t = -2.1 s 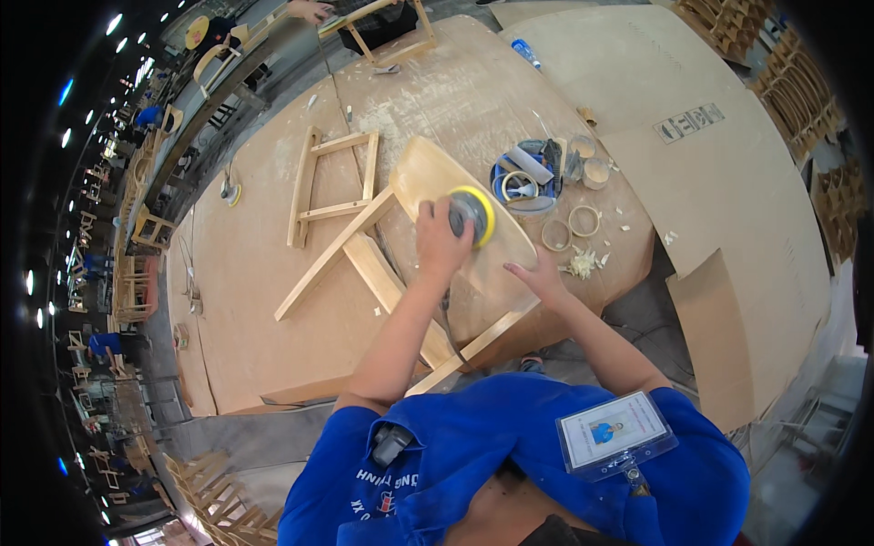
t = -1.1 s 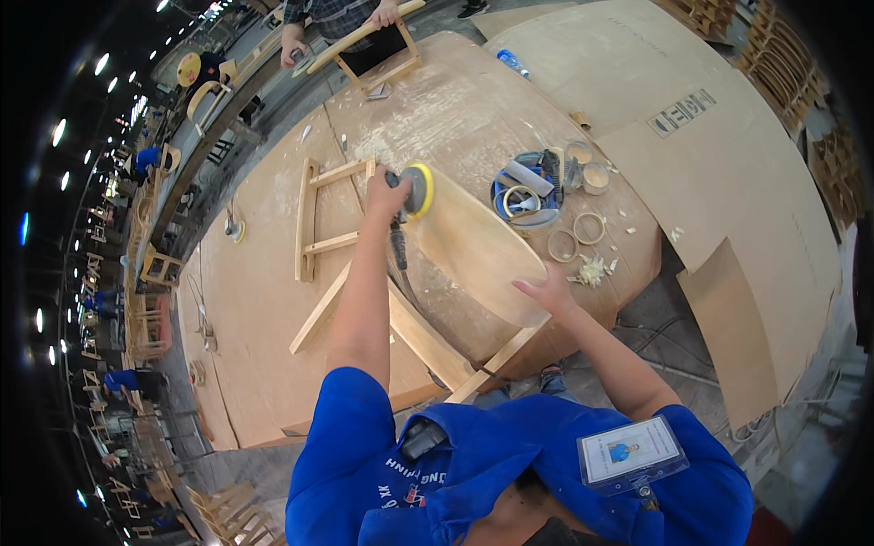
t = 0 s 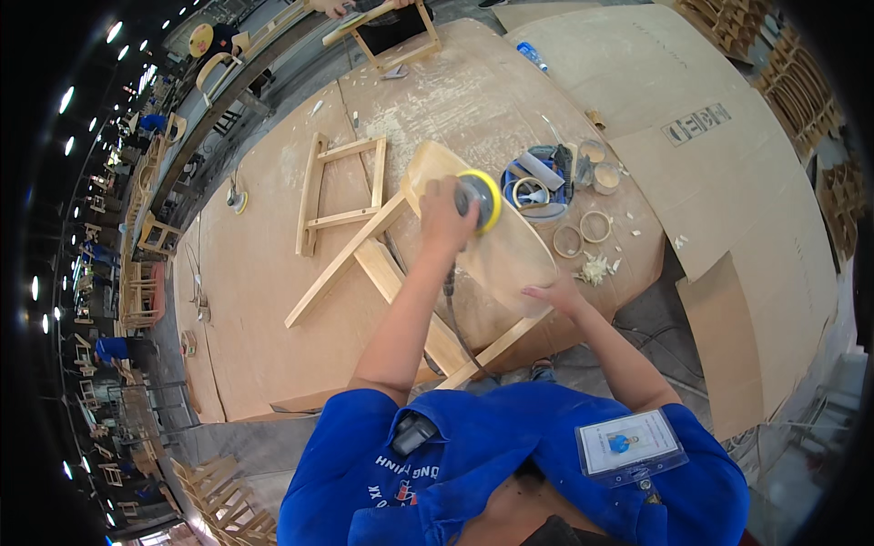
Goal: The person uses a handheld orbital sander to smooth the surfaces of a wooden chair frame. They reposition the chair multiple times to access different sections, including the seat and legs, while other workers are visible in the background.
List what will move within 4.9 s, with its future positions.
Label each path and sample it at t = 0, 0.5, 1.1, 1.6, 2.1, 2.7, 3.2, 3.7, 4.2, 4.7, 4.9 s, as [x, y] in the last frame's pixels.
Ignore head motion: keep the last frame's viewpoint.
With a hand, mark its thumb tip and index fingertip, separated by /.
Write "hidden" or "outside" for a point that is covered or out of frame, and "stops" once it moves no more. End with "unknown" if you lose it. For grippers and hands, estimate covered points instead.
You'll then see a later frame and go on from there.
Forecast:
orbital sander with yellow pad: [475, 201] [510, 262] [547, 233] [618, 296] [594, 369] [586, 365] [613, 325] [524, 252] [535, 254] [529, 242] [541, 258]
wooden chair frame with curved backrest: [471, 246] [453, 243] [453, 243] [484, 226] [501, 227] [460, 210] [444, 181] [453, 166] stops
left hand: [475, 205]/[458, 183] [517, 276]/[503, 251] [600, 285]/[566, 228] [400, 236]/[383, 227] [393, 226]/[377, 225] [328, 227]/[310, 227] [282, 208]/[269, 174] [316, 140]/[313, 125] [317, 118]/[315, 123] stops
right hand: [524, 292]/[525, 268] [572, 315]/[580, 283] [557, 247]/[586, 210] [626, 317]/[632, 273] [600, 388]/[609, 349] [593, 385]/[599, 348] [614, 349]/[631, 318] [500, 274]/[539, 261] [519, 264]/[561, 256] [509, 254]/[554, 246] [524, 264]/[567, 259]

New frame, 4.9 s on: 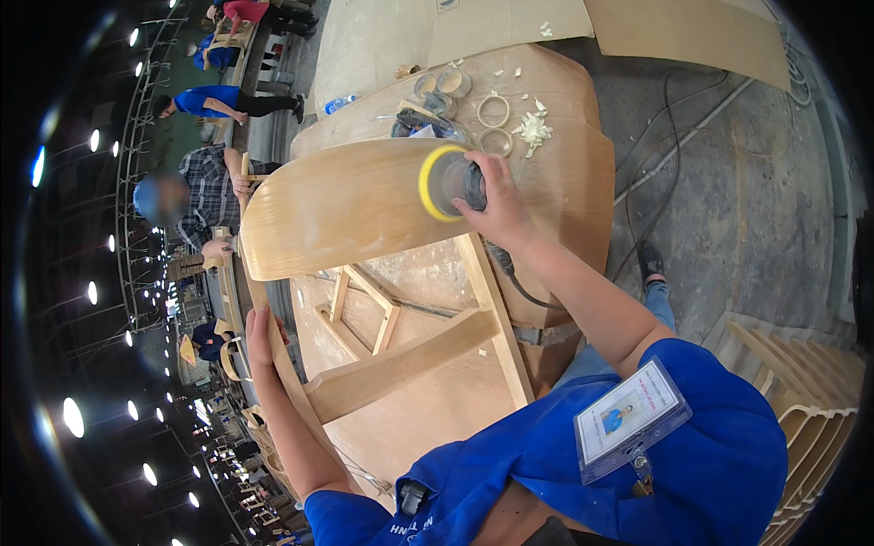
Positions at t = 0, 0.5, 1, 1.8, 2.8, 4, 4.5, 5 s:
orbital sander with yellow pad: [453, 183] [459, 172] [357, 203] [343, 207] [324, 179] [343, 178] [354, 179] [363, 192]
wooden chair frame with curved backrest: [366, 218] [364, 218] [355, 221] [329, 211] [323, 201] [328, 196] stops
left hand: [261, 305]/[268, 309] [262, 303]/[268, 307] [264, 302]/[271, 309] [274, 287]/[276, 289] [275, 277]/[274, 282] stops
right hand: [455, 203]/[463, 157] [460, 191]/[469, 145] [384, 239]/[352, 194] [363, 223]/[329, 180] [335, 195]/[307, 147] [356, 199]/[333, 149] [364, 197]/[344, 149] [375, 205]/[358, 159]

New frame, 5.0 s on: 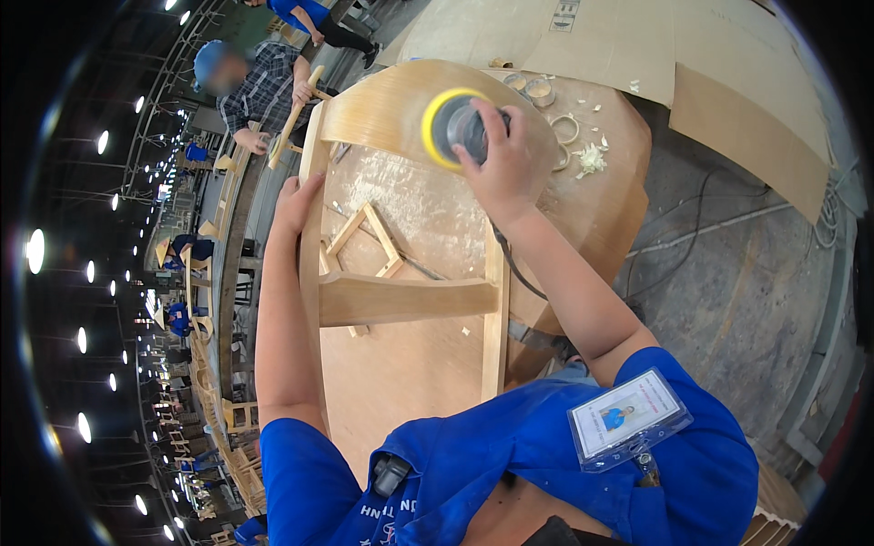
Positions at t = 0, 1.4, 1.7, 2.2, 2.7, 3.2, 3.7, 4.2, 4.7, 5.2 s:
orbital sander with yellow pad: [463, 130] [470, 144] [474, 144] [480, 143] [500, 139] [496, 153] [506, 156] [545, 172] [608, 232] [614, 248]
wooden chair frame with curved backrest: [412, 126] [416, 133] [417, 133] [420, 135] [423, 136] [425, 136] [426, 137] [428, 140] [434, 133] [439, 134]
left hand: [318, 173]/[312, 182] [313, 182]/[309, 192] [310, 179]/[310, 188] [309, 180]/[308, 191] [309, 180]/[308, 191] [308, 179]/[307, 190] [307, 180]/[307, 190] [324, 177]/[315, 184] [332, 170]/[321, 171] [337, 166]/[321, 173]
right hand: [463, 146]/[477, 101] [469, 161]/[487, 118] [472, 163]/[490, 121] [477, 162]/[497, 123] [492, 161]/[517, 124] [494, 169]/[516, 132] [500, 173]/[526, 140] [541, 178]/[574, 157] [604, 236]/[628, 217] [611, 251]/[633, 230]

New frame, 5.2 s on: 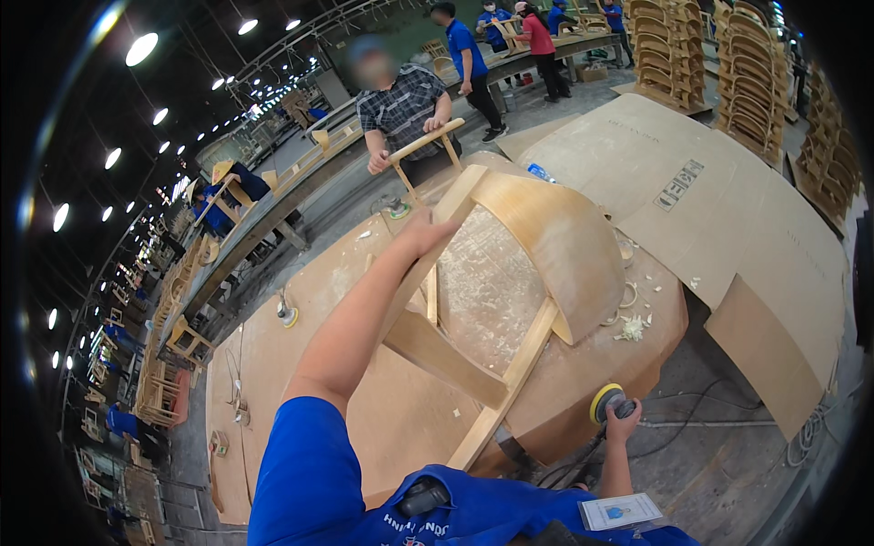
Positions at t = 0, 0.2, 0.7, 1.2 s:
wooden chair frame with curved backrest: [546, 251] [550, 252] [559, 243] [561, 236]

